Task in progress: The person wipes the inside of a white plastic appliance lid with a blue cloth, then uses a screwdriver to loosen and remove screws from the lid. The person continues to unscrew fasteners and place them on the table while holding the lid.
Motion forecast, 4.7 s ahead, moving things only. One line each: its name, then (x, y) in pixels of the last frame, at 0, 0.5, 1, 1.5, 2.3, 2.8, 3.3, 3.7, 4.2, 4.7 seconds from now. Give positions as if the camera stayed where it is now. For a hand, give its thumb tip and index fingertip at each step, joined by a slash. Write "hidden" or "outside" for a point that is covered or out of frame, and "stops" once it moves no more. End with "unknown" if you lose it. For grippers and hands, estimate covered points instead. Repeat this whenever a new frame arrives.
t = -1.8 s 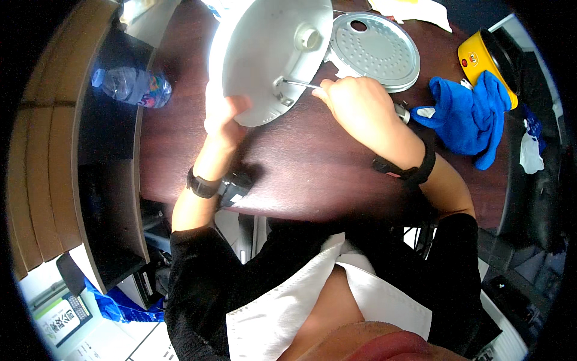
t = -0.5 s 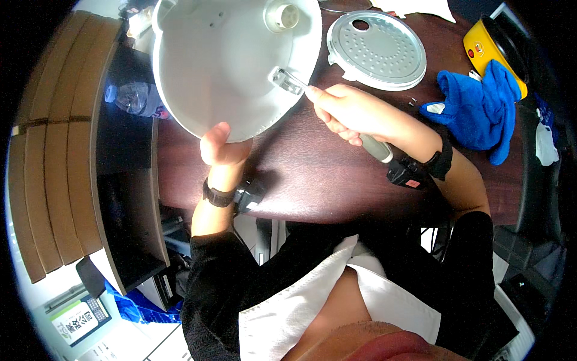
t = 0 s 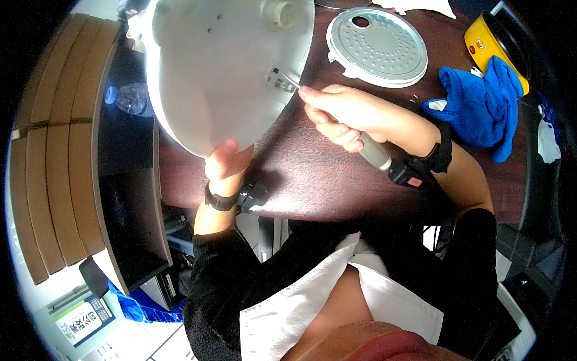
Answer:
white plastic appliance lid: (229, 69) (237, 61) (237, 69) (237, 62) (242, 63) (228, 68) (215, 55) (211, 62) (212, 67) (221, 68)
gray-handled screwdriver: (341, 123) (346, 108) (343, 121) (344, 119) (350, 108) (339, 105) (345, 121) (339, 123) (339, 123) (335, 116)
left hand: (218, 139)/(226, 102) (224, 127)/(225, 89) (234, 139)/(231, 108) (229, 131)/(230, 95) (231, 128)/(226, 94) (238, 135)/(228, 107) (209, 129)/(223, 93) (210, 135)/(219, 99) (201, 134)/(219, 107) (195, 136)/(218, 104)
right hand: (302, 91)/(331, 121) (310, 89)/(335, 111) (303, 90)/(330, 119) (306, 90)/(331, 120) (312, 91)/(340, 115) (304, 91)/(327, 108) (303, 89)/(327, 122) (298, 91)/(324, 125) (301, 89)/(325, 124) (297, 84)/(325, 117)

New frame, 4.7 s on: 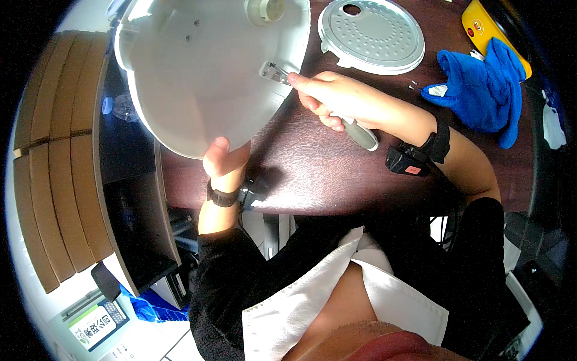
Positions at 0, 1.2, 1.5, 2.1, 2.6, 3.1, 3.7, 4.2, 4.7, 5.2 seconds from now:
white plastic appliance lid: (213, 69) (209, 69) (208, 70) (218, 67) (213, 65) (222, 68) (209, 67) (220, 69) (225, 63) (244, 63)
gray-handled screwdriver: (330, 108) (335, 108) (334, 110) (356, 71) (342, 109) (347, 82) (340, 108) (343, 87) (323, 72) (318, 83)
left hand: (192, 138)/(213, 104) (214, 137)/(226, 95) (210, 140)/(226, 98) (228, 131)/(226, 100) (215, 129)/(223, 92) (211, 139)/(226, 98) (211, 131)/(214, 88) (239, 129)/(223, 106) (213, 127)/(218, 83) (219, 127)/(225, 78)
right hand: (288, 78)/(320, 110) (292, 70)/(331, 101) (291, 72)/(330, 103) (300, 76)/(330, 80) (294, 72)/(333, 103) (298, 79)/(327, 91) (293, 71)/(333, 103) (295, 77)/(328, 90) (290, 75)/(308, 77) (301, 84)/(304, 72)

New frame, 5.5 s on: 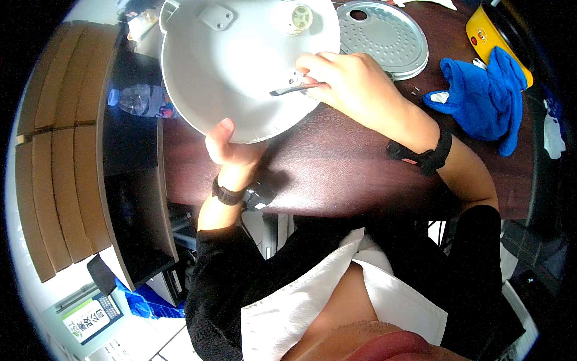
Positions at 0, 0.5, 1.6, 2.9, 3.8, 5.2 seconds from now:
white plastic appliance lid: (250, 61) (236, 60) (242, 63) (238, 58) (212, 65) (207, 83)
gray-handled screwdriver: (323, 85) (434, 90) (437, 89) (438, 88) (385, 47) (340, 45)
left hand: (222, 119)/(228, 74) (210, 107)/(217, 75) (215, 109)/(216, 75) (210, 102)/(219, 76) (192, 100)/(193, 74) (175, 105)/(170, 78)
right hand: (311, 84)/(312, 71) (416, 90)/(422, 88) (422, 88)/(429, 90) (418, 85)/(420, 83) (345, 41)/(347, 40) (328, 50)/(331, 44)

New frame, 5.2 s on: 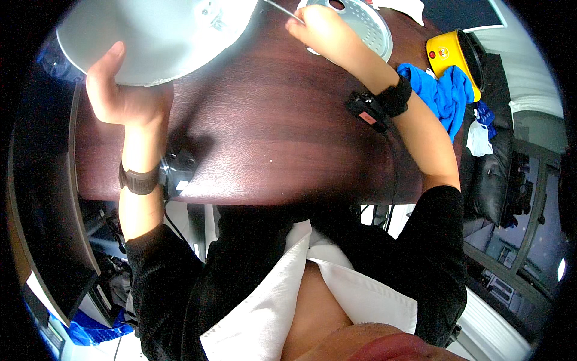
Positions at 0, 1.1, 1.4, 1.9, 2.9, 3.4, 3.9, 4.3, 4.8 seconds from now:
white plastic appliance lid: (158, 29) (167, 12) (169, 12) (164, 1) (175, 4) (178, 5) (179, 6) (184, 7) (187, 17)
gray-handled screwdriver: (307, 24) (511, 93) (439, 80) (379, 85) (293, 52) (266, 86) (270, 85) stops
left hand: (109, 51)/(113, 18) (94, 66)/(104, 31) (102, 60)/(106, 28) (107, 55)/(122, 25) (136, 45)/(140, 12) (143, 48)/(149, 12) (142, 47)/(150, 12) (154, 57)/(158, 16) (173, 79)/(151, 27)
right hand: (293, 26)/(297, 21) (527, 85)/(517, 72) (457, 29)/(445, 39) (363, 81)/(375, 84) (282, 11)/(282, 49) (242, 53)/(243, 80) (244, 51)/(248, 76) (245, 48)/(247, 76) (238, 43)/(253, 76)

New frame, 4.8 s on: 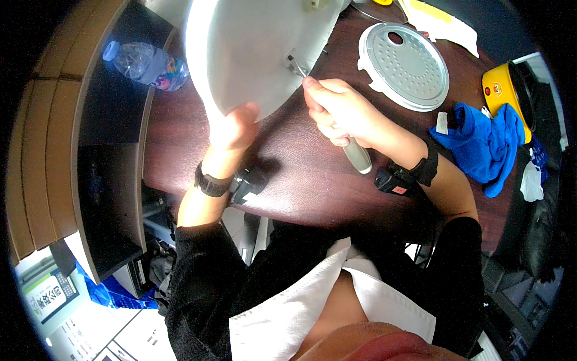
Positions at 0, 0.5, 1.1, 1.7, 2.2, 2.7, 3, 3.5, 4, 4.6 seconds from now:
white plastic appliance lid: (259, 51) (250, 50) (260, 35) outside outside outside (393, 18) (413, 71) (369, 61) (348, 52)
gray-handled screwdriver: (334, 119) (345, 84) (356, 91) (448, 94) (434, 85) (426, 103) (440, 149) (406, 163) (386, 154) (366, 151)
left hand: (247, 106)/(226, 54) (222, 97)/(227, 61) (225, 104)/(225, 51) outside outside (344, 20)/outside (341, 87)/(335, 31) (363, 86)/(366, 51) (308, 65)/(317, 32) (297, 54)/(295, 31)
right hand: (306, 79)/(319, 111) (314, 78)/(328, 82) (327, 80)/(338, 89) (440, 29)/(444, 81) (423, 27)/(431, 74) (418, 39)/(424, 84) (434, 85)/(439, 136) (396, 109)/(401, 146) (373, 103)/(379, 137) (354, 101)/(360, 133)

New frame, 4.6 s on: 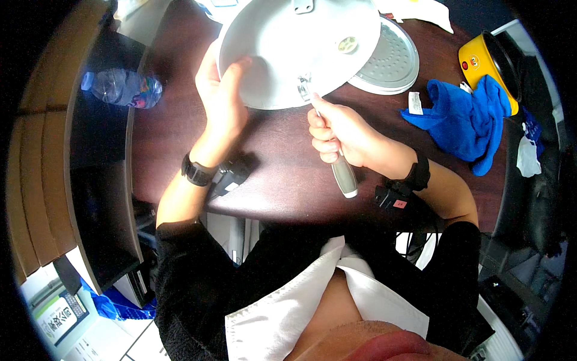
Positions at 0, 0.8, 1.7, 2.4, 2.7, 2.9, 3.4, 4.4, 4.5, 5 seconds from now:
white plastic appliance lid: (297, 47) (293, 53) (295, 55) (289, 49) (282, 50) (278, 48) (262, 33) (283, 39) (278, 40) (265, 41)
gray-handled screwdriver: (332, 143) (330, 143) (334, 132) (335, 128) (343, 112) (344, 101) (340, 106) (352, 117) (348, 118) (339, 124)
left hand: (246, 59)/(242, 38) (241, 73)/(248, 62) (253, 89)/(246, 82) (240, 74)/(248, 64) (230, 68)/(239, 64) (229, 67)/(236, 68) (205, 72)/(210, 44) (218, 80)/(216, 45) (215, 82)/(207, 49) (209, 85)/(204, 44)
right hand: (314, 95)/(323, 125) (316, 98)/(325, 128) (309, 92)/(322, 122) (309, 83)/(325, 114) (305, 85)/(321, 107) (306, 87)/(325, 99) (306, 70)/(328, 101) (322, 74)/(338, 108) (321, 75)/(335, 109) (313, 76)/(325, 111)

